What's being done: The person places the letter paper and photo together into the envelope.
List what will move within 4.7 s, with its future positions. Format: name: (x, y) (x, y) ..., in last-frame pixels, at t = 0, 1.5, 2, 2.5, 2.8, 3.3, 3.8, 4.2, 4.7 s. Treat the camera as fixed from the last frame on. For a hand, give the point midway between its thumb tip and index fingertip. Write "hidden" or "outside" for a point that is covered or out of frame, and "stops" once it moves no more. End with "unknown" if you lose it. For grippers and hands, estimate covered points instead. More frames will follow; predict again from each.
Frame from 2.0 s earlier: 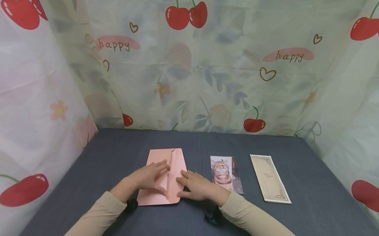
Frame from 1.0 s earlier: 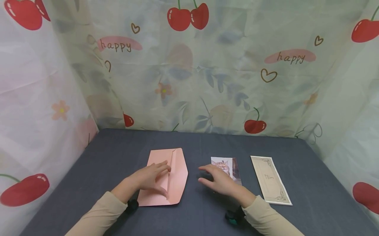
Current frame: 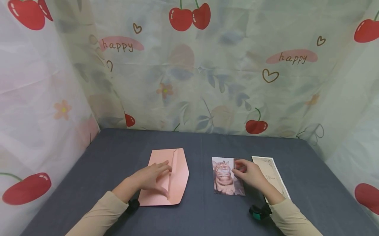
cat photo: (227, 176) (228, 176) (228, 175) (227, 173) (226, 172) (224, 169) (221, 168) (219, 168) (215, 168)
right hand: (232, 165) (237, 170) (237, 169) (237, 166) (236, 165) (235, 162) (232, 161) (230, 160) (226, 160)

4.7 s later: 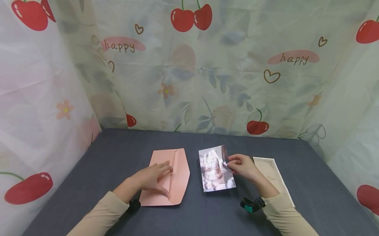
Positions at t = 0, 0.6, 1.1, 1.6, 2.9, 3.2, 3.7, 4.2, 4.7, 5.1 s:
cat photo: (216, 168) (211, 169) (207, 170) (203, 171) (196, 173) (194, 173) (189, 173) (186, 173) (183, 174) (181, 174)
right hand: (227, 160) (222, 161) (218, 161) (214, 162) (206, 164) (205, 163) (200, 164) (197, 164) (194, 164) (191, 164)

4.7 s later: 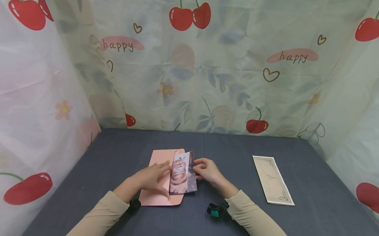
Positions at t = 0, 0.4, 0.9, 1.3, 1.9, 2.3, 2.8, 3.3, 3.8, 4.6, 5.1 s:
cat photo: (183, 173) (181, 173) (179, 174) (178, 174) (177, 174) (176, 174) (175, 174) stops
right hand: (194, 164) (191, 163) (187, 165) (185, 166) (182, 167) (181, 167) (179, 168) (178, 169) (176, 169) (174, 171) (173, 171)

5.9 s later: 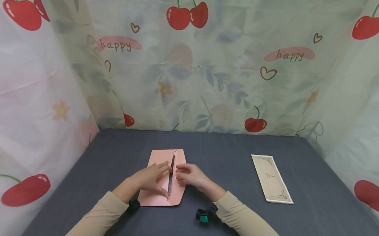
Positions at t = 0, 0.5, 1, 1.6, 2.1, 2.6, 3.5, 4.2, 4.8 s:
folded cream letter paper: (271, 178) (271, 178) (271, 178) (271, 178) (271, 178) (271, 177) (269, 176) (264, 172) (254, 167)
right hand: (177, 169) (193, 165) (214, 161) (248, 157) (270, 162) (274, 168) (274, 171) (270, 164) (260, 157)

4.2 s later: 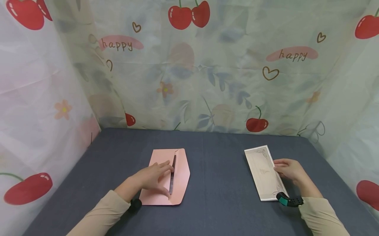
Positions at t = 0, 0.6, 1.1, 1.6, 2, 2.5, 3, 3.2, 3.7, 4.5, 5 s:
folded cream letter paper: (265, 172) (255, 167) (247, 165) (238, 165) (232, 166) (225, 168) (218, 170) (216, 171) (208, 173) (201, 174) (197, 174)
right hand: (271, 164) (261, 157) (253, 154) (245, 155) (239, 155) (233, 156) (225, 158) (223, 159) (216, 161) (208, 163) (204, 162)

